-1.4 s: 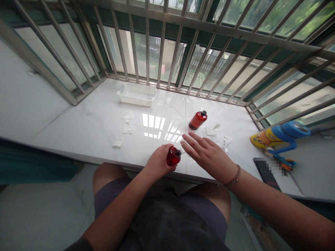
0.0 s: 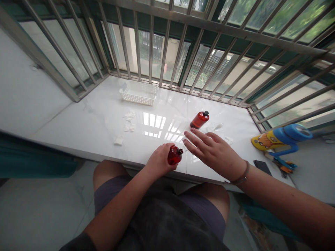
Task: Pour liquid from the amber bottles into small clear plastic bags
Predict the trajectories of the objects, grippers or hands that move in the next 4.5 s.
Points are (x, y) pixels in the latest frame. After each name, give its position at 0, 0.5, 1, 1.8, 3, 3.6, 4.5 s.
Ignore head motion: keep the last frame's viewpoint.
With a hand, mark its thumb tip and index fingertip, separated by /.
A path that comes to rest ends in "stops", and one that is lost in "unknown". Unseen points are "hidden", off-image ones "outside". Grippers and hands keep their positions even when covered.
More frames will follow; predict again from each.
amber bottle: (174, 155) (174, 155) (174, 155) (174, 155) (173, 155) (165, 129) (167, 124)
clear square glass bottle: hidden hidden hidden hidden (189, 149) (207, 166) (205, 159)
crumpled white tissue: (129, 116) (129, 116) (129, 116) (129, 116) (129, 116) (129, 116) (131, 124)
left hand: (176, 164)/(175, 146) (176, 163)/(175, 146) (176, 163)/(175, 146) (176, 163)/(175, 146) (175, 164)/(174, 146) (173, 135)/(167, 121) (138, 126)/(134, 122)
right hand: (196, 149)/(184, 143) (196, 149)/(184, 143) (197, 147)/(184, 143) (197, 148)/(184, 144) (196, 151)/(186, 139) (200, 171)/(214, 157) (213, 191)/(211, 188)

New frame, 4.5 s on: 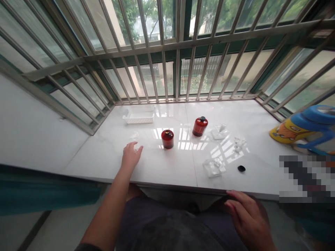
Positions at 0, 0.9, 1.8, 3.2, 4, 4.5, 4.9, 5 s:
clear square glass bottle: (213, 168) (213, 168) (214, 166) (244, 196) (250, 199) (244, 198) stops
crumpled white tissue: (136, 146) (174, 174) (172, 174) (200, 144) (213, 153) (193, 174) (195, 149) (204, 159)
left hand: (141, 147)/(138, 143) (173, 173)/(172, 175) (168, 177)/(170, 177) (201, 153)/(199, 144) (208, 163)/(214, 155) (183, 184)/(194, 176) (196, 159)/(196, 150) (204, 171)/(205, 162)
right hand: (229, 206)/(226, 203) (200, 201)/(197, 187) (212, 169)/(222, 155) (240, 201)/(256, 187) (245, 203)/(262, 190) (240, 202)/(254, 188) (241, 206)/(255, 192) (241, 206)/(256, 193)

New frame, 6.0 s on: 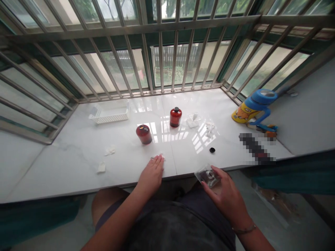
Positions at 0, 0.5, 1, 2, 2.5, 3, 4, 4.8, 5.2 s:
amber bottle: (144, 135) (144, 135) (144, 135) (150, 157) (151, 160) (161, 164) stops
black bottle cap: (212, 150) (212, 150) (212, 150) (211, 150) (205, 147) (165, 160) (157, 162) (159, 162) (160, 161)
clear square glass bottle: (208, 177) (201, 177) (196, 159) (191, 149) stops
crumpled white tissue: (160, 157) (135, 144) (112, 133) stops
left hand: (161, 169)/(165, 159) (126, 138)/(125, 133) (138, 137)/(131, 127) (158, 161)/(149, 149) (159, 165)/(149, 152) (167, 168)/(160, 155) stops
right hand: (204, 182)/(213, 167) (199, 182)/(206, 167) (194, 161)/(201, 149) (209, 150)/(213, 143) (203, 151)/(208, 142) (167, 164)/(165, 153) (162, 170)/(159, 160) (162, 169)/(165, 154) (158, 168)/(163, 152)

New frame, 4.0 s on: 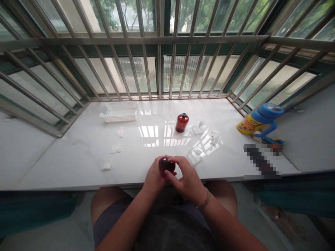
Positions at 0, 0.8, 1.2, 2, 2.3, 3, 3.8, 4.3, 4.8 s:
amber bottle: (166, 167) (166, 168) (167, 166) (169, 166) (171, 142) (178, 137) stops
black bottle cap: (165, 163) (167, 163) (168, 163) (170, 162) (172, 136) (179, 130) stops
small clear stopper: (214, 141) (214, 141) (214, 141) (214, 141) (213, 139) (213, 137) (202, 149) stops
left hand: (173, 173)/(165, 158) (173, 172)/(165, 158) (171, 172)/(165, 159) (173, 171)/(166, 157) (179, 147)/(169, 135) (183, 145)/(169, 133) (197, 176)/(200, 159) (194, 176)/(200, 159) (192, 173)/(200, 158)
right hand: (169, 172)/(168, 162) (169, 171)/(173, 157) (165, 169)/(171, 154) (167, 169)/(174, 155) (217, 143)/(213, 141) (217, 137)/(210, 135) (198, 153)/(200, 148) (202, 159)/(210, 147) (205, 156)/(210, 149)

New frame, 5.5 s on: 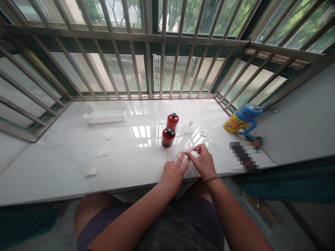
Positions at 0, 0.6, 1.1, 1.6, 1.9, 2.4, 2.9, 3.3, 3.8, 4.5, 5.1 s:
amber bottle: (168, 137) (168, 139) (174, 138) (174, 139) (174, 139) (174, 139) (174, 139) (173, 136) (169, 124) stops
amber bottle: (173, 121) (173, 121) (173, 121) (170, 124) (169, 124) (136, 151) (134, 156) stops
black bottle cap: (169, 130) (169, 131) (176, 131) (179, 131) (179, 131) (179, 131) (178, 129) (178, 127) (172, 115) stops
clear square glass bottle: (185, 154) (195, 144) (195, 139) stops
clear square glass bottle: (188, 128) (188, 128) (188, 128) (188, 128) (188, 128) (188, 128) hidden hidden hidden (192, 118) (159, 157)
small clear stopper: (189, 149) (199, 138) hidden hidden hidden hidden hidden hidden hidden hidden hidden
left hand: (181, 172)/(189, 159) (167, 156)/(164, 144) (175, 151)/(168, 139) (156, 178)/(148, 184) (115, 194)/(103, 207) (122, 178)/(118, 167) (127, 173)/(121, 164) (120, 204)/(121, 205) (112, 215)/(113, 220) (112, 209)/(114, 214) (112, 205)/(114, 209)
right hand: (186, 151)/(195, 151) (197, 137)/(205, 136) (197, 131)/(202, 124) (171, 117)/(171, 116) (170, 118)/(169, 119) (140, 144)/(136, 146) (164, 125)/(165, 122) (174, 128)/(177, 128) (171, 116)/(173, 114) (191, 116)/(193, 115) (161, 151)/(161, 147)

